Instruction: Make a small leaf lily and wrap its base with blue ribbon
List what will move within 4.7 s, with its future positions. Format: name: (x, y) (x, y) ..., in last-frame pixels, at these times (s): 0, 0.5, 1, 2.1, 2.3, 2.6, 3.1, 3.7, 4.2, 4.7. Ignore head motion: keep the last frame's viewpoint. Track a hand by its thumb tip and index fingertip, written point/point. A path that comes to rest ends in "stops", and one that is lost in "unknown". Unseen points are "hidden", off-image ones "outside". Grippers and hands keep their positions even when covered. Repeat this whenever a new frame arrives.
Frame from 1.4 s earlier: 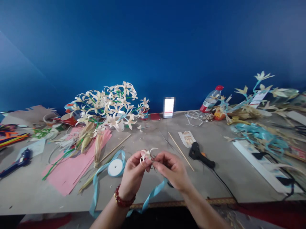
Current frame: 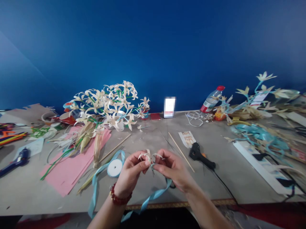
small white leaf lily: (150, 158) (150, 158) (153, 157) (150, 159) (156, 157) (154, 157) (153, 158) (155, 174) (162, 208) outside
light blue satin ribbon: (160, 192) (160, 190) (156, 186) (167, 191) (165, 190) (161, 189) (163, 192) (165, 217) outside outside
left hand: (151, 160)/(149, 163) (152, 161)/(149, 163) (152, 161)/(150, 159) (152, 161)/(150, 162) (154, 161)/(152, 160) (155, 161)/(152, 161) (155, 162)/(154, 163) (158, 182)/(156, 179) (161, 227)/(155, 211) outside
right hand: (153, 165)/(160, 164) (152, 166)/(157, 167) (153, 163)/(157, 168) (157, 168)/(159, 168) (159, 164)/(161, 168) (157, 163)/(161, 169) (157, 166)/(161, 168) (157, 188)/(161, 187) (162, 225)/(166, 226) outside

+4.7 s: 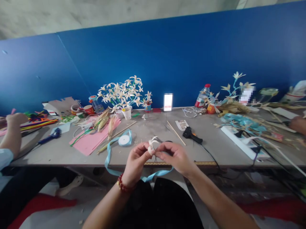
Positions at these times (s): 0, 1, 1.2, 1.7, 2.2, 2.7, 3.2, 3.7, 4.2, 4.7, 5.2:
small white leaf lily: (153, 146) (151, 130) (150, 127) (153, 123) (153, 121) (154, 119) (154, 120) stops
light blue satin ribbon: (162, 172) (160, 153) (162, 149) (159, 144) (157, 140) (157, 140) (157, 138) stops
left hand: (154, 149)/(151, 152) (154, 133)/(152, 133) (154, 130)/(151, 132) (155, 125)/(153, 127) (154, 122)/(153, 124) stops
right hand: (154, 152)/(156, 156) (154, 135)/(156, 137) (154, 133)/(156, 135) (154, 128)/(158, 130) (154, 125)/(156, 127) stops

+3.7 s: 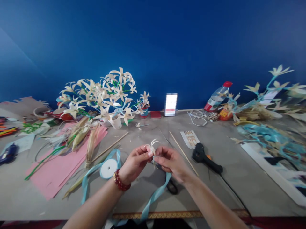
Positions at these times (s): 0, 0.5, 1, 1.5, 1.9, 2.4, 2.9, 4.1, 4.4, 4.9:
light blue satin ribbon: (160, 190) (160, 183) (161, 182) (163, 187) (162, 182) (163, 185) (161, 185) (162, 189) (163, 190) (160, 181)

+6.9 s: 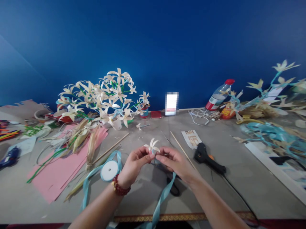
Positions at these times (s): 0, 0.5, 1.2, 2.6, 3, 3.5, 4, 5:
light blue satin ribbon: (166, 191) (166, 192) (163, 186) (162, 184) (163, 188) (162, 188) (160, 186) (163, 193)
right hand: (156, 157)/(158, 159) (155, 162)/(157, 164) (155, 159)/(158, 162) (155, 159)/(159, 162) (156, 161)/(158, 162) (155, 165)/(159, 164) (155, 161)/(160, 163) (156, 165)/(160, 162)

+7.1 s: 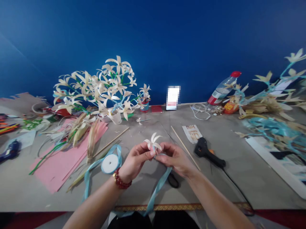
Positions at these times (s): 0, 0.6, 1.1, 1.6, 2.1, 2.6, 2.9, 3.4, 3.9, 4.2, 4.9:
right hand: (155, 158)/(160, 155) (156, 157)/(160, 154) (156, 153)/(161, 155) (157, 153)/(161, 153) (157, 157)/(160, 158) (157, 159)/(162, 161) (156, 153)/(159, 158) (158, 152)/(160, 156) (158, 153)/(161, 158) (157, 156)/(161, 158) (156, 155)/(159, 155)

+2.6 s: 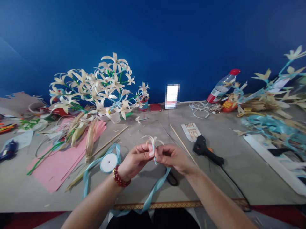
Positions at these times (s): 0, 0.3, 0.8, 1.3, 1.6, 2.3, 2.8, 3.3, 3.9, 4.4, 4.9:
light blue satin ribbon: (160, 183) (160, 177) (160, 175) (161, 176) (162, 178) (162, 181) (162, 180) (161, 184) stops
left hand: (155, 152)/(154, 154) (155, 149)/(153, 147) (155, 147)/(153, 149) (155, 149)/(154, 150) (155, 150)/(154, 150) (155, 149)/(153, 149) (156, 149)/(154, 149) (156, 150)/(155, 153) stops
right hand: (155, 158)/(160, 160) (154, 152)/(158, 157) (157, 150)/(159, 155) (156, 152)/(160, 156) (156, 155)/(160, 157) (155, 154)/(158, 154) (155, 154)/(155, 153) (155, 156)/(159, 154) (156, 153)/(161, 155) (156, 154)/(160, 154) (155, 155)/(158, 155)

